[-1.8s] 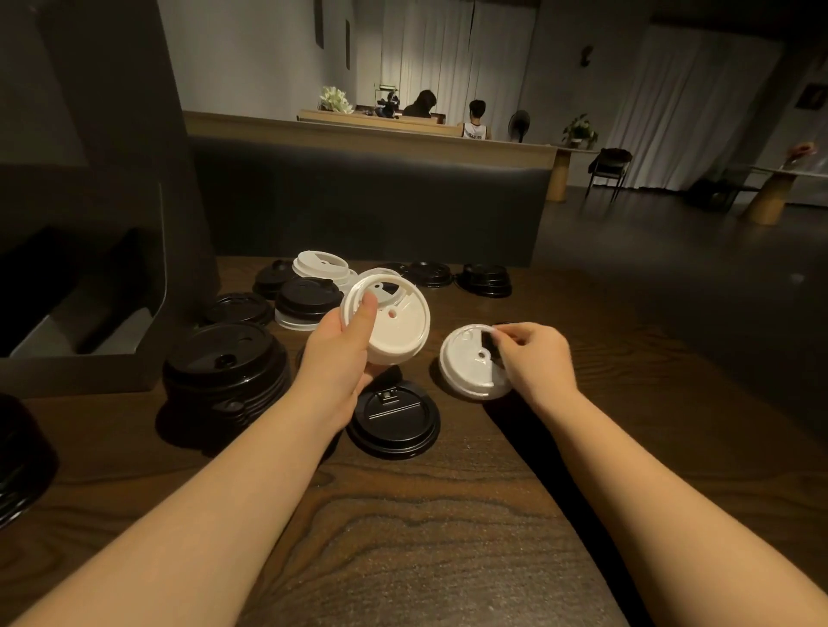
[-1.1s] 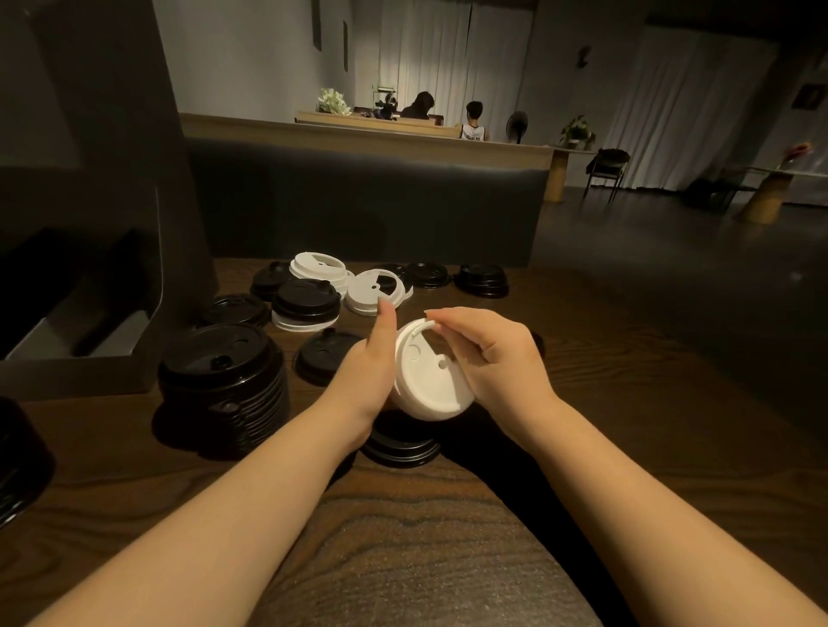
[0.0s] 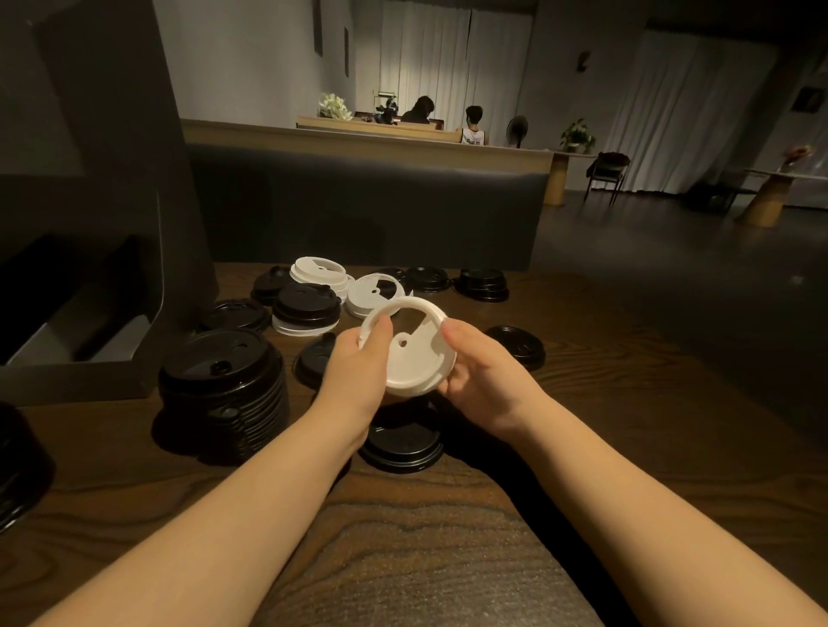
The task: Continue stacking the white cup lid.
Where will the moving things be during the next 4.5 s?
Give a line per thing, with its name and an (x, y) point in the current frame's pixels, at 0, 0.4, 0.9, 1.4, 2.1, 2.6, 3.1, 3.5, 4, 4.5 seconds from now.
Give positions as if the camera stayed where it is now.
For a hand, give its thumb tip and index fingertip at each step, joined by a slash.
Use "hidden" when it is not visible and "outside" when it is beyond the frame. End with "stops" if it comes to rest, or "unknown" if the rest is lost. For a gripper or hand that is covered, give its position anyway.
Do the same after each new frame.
small stack of white cup lids: (406, 352) (418, 361) (426, 360) (424, 354) (402, 325) (204, 334) outside outside outside outside
white cup lid: (408, 344) (419, 357) (428, 358) (424, 344) (401, 315) (200, 312) outside outside outside outside
left hand: (384, 311)/(393, 318) (388, 342)/(404, 341) (404, 342)/(411, 340) (405, 312)/(419, 324) (395, 296)/(397, 282) (182, 291)/(179, 283) outside outside outside outside
right hand: (435, 323)/(412, 323) (455, 308)/(418, 329) (464, 308)/(424, 330) (428, 320)/(424, 306) (416, 307)/(411, 269) (226, 294)/(239, 259) outside outside outside outside

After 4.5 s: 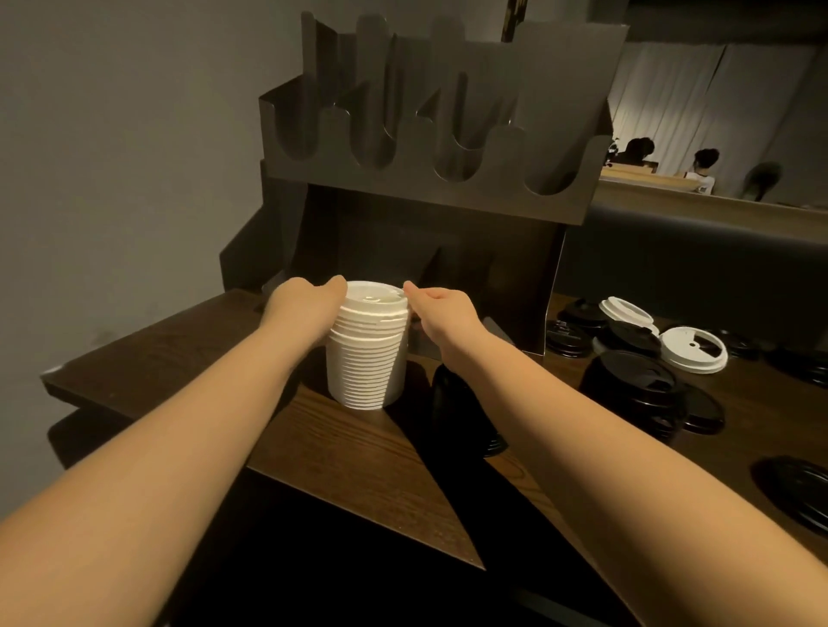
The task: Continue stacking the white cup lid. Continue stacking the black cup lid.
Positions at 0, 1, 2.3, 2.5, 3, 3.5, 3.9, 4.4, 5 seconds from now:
black flip-tab cup lid: (824, 505) (824, 505) (827, 496) (810, 474) (810, 445) (789, 408) (782, 412) (797, 419) (791, 435)
black flip-tab cup lid: (794, 489) (794, 489) (794, 489) (794, 489) (794, 489) outside outside outside outside
left hand: (339, 275)/(319, 293) (354, 260)/(332, 254) outside/(780, 430) outside/(775, 407) (813, 438)/(773, 409) (775, 399)/(764, 392) (767, 383)/(737, 401) (781, 400)/(781, 396) (766, 380)/(775, 405)
right hand: (407, 281)/(402, 295) (416, 270)/(435, 280) outside/(793, 422) outside/(792, 420) outside/(814, 417) outside (804, 453)/(807, 462) outside outside

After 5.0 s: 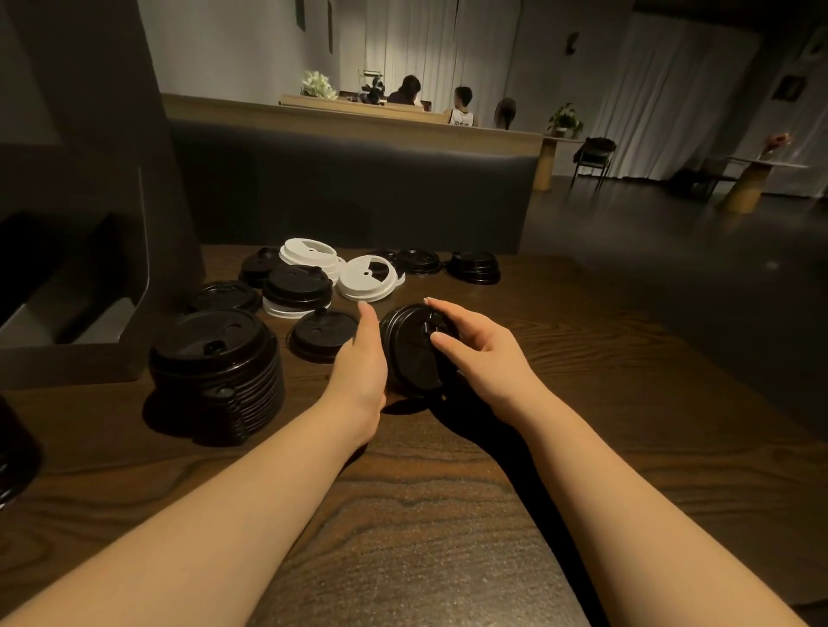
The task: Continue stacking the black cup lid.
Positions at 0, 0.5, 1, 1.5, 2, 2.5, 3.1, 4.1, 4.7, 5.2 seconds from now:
black flip-tab cup lid: (395, 349) (415, 346) (416, 354) (412, 356) (393, 323) (373, 307) (368, 310) (381, 317) (383, 320) (389, 319)
black flip-tab cup lid: (422, 348) (421, 345) (417, 350) (414, 354) (395, 321) (377, 309) (372, 316) (383, 314) stops
black flip-tab cup lid: (419, 261) (419, 261) (419, 261) (419, 261) (419, 261) (419, 261) (414, 257) (439, 351) (457, 333) (456, 326)
left hand: (367, 300)/(400, 319) (411, 317)/(418, 318) (410, 323)/(413, 318) (406, 319)/(409, 318) (384, 306)/(389, 297) (358, 286)/(364, 278) (351, 287)/(359, 281) (366, 291)/(370, 290) (365, 295)/(375, 292) (375, 292)/(389, 292)
right hand: (433, 332)/(424, 291) (432, 327)/(424, 308) (432, 322)/(417, 317) (422, 337)/(411, 332) (464, 289)/(426, 311) (435, 257)/(436, 258) (399, 255)/(407, 257) (431, 311)/(453, 317) (435, 357)/(466, 305) (470, 308)/(467, 279)

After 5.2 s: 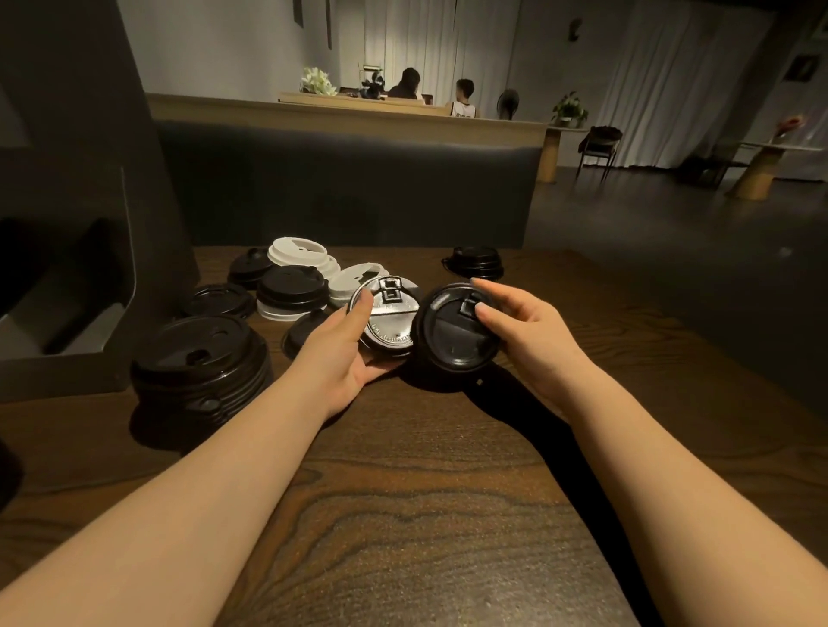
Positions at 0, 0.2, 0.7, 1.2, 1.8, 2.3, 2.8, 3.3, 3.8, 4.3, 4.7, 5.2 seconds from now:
black flip-tab cup lid: (387, 321) (395, 320) (396, 338) (394, 341) (409, 332) (406, 329) (411, 332) (401, 327) (149, 319) outside outside outside
black flip-tab cup lid: (388, 314) (400, 304) (402, 336) (400, 338) (411, 328) (407, 325) (410, 327) (401, 318) (147, 309) outside outside outside
black flip-tab cup lid: (457, 327) (432, 336) (424, 335) (421, 337) (412, 324) (405, 320) (408, 321) (391, 313) (74, 311) outside outside outside
left hand: (372, 293)/(386, 292) (381, 291)/(399, 297) (384, 306)/(417, 310) (386, 309)/(419, 311) (404, 315)/(407, 305) (406, 321)/(405, 308) (401, 314)/(405, 312) (376, 286)/(374, 282) (86, 233)/(96, 265) outside outside outside
right hand: (472, 308)/(467, 278) (449, 320)/(442, 283) (443, 315)/(436, 282) (432, 319)/(429, 277) (431, 329)/(422, 306) (429, 340)/(420, 304) (435, 329)/(418, 314) (401, 284)/(380, 300) (156, 244)/(134, 236) outside outside outside/(2, 309)

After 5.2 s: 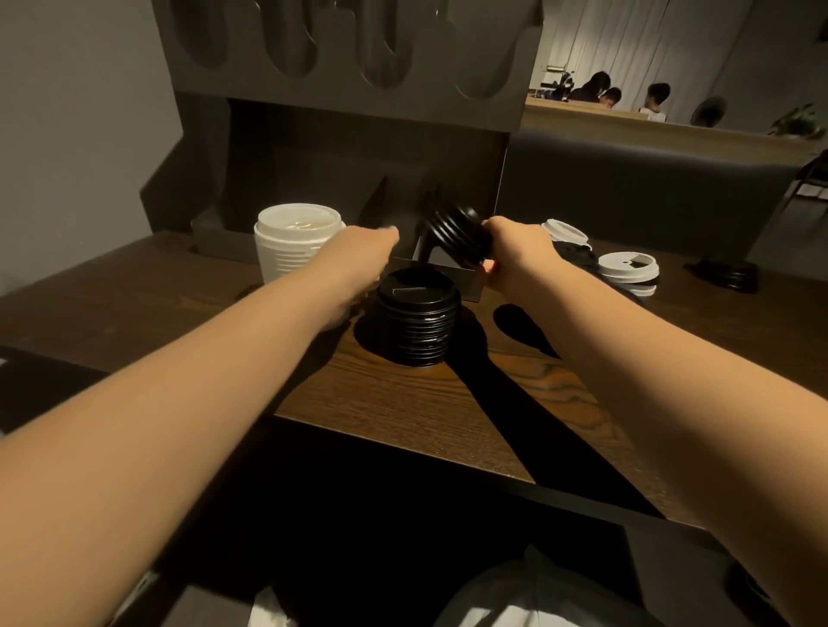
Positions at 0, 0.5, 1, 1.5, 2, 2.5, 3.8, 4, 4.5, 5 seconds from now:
black flip-tab cup lid: (454, 237) (480, 234) (461, 248) (437, 276) (427, 291) hidden hidden hidden hidden hidden
black flip-tab cup lid: (458, 230) (481, 226) (463, 241) (438, 268) (428, 284) hidden hidden hidden hidden hidden
black flip-tab cup lid: (462, 224) (483, 218) (465, 233) (440, 259) (430, 278) (426, 280) hidden hidden hidden hidden
matte black sip lid: (626, 301) (626, 301) (626, 301) (626, 301) (626, 301) (626, 301) (626, 301) (660, 307) (695, 333) (702, 333)
left hand: (398, 226)/(393, 243) (428, 257)/(422, 272) (426, 225)/(425, 244) (416, 219)/(417, 239) (426, 260)/(422, 275) (386, 216)/(404, 229) (689, 285)/(644, 294) (677, 311)/(651, 308) (680, 319)/(660, 296) (689, 310)/(661, 288)
right hand: (475, 236)/(471, 231) (493, 238)/(496, 226) (462, 250)/(459, 241) (463, 247)/(466, 250) (452, 271)/(445, 267) (472, 244)/(457, 250) (787, 300)/(719, 330) (763, 300)/(714, 329) (736, 309)/(712, 356) (722, 331)/(708, 312)

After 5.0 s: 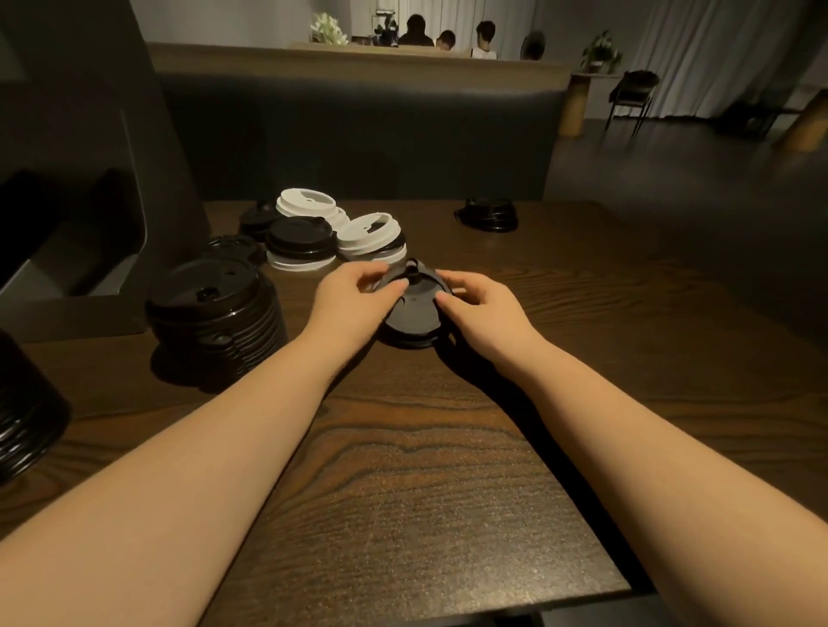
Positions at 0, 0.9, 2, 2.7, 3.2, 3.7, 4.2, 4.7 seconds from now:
matte black sip lid: (414, 303) (410, 336) stops
white-topped pile of mixed lids: (370, 238) (390, 230) (382, 279) (382, 279) (382, 279) (382, 279) (382, 279) (434, 313)
small stack of black lids: (488, 213) (485, 212) (437, 240) hidden hidden (471, 263) stops
loose pile of white lids: (309, 206) (309, 206) (309, 206) (289, 212) (297, 197) (351, 220) (405, 232) (411, 237)
black-topped pile of mixed lids: (301, 242) (301, 242) (301, 242) (301, 242) (301, 242) (372, 270) (396, 269) (371, 271)
black cup lid with stopper: (259, 219) (259, 219) (259, 219) (259, 219) (270, 216) (312, 228) (343, 233) (343, 233)
black flip-tab cup lid: (234, 249) (234, 249) (234, 249) (234, 249) (243, 256) (252, 263) (286, 275) (286, 275)
left hand: (401, 277)/(381, 255) (408, 224)/(374, 201) (350, 229)/(294, 218) (308, 231)/(291, 243) (302, 217)/(283, 205) (318, 215)/(311, 238) (386, 205)/(387, 224) (440, 330)/(444, 298)
right hand: (435, 294)/(429, 272) (479, 216)/(500, 200) (414, 197)/(409, 200) (269, 191)/(271, 192) (275, 214)/(279, 210) (323, 221)/(321, 217) (390, 215)/(382, 205) (476, 296)/(470, 289)

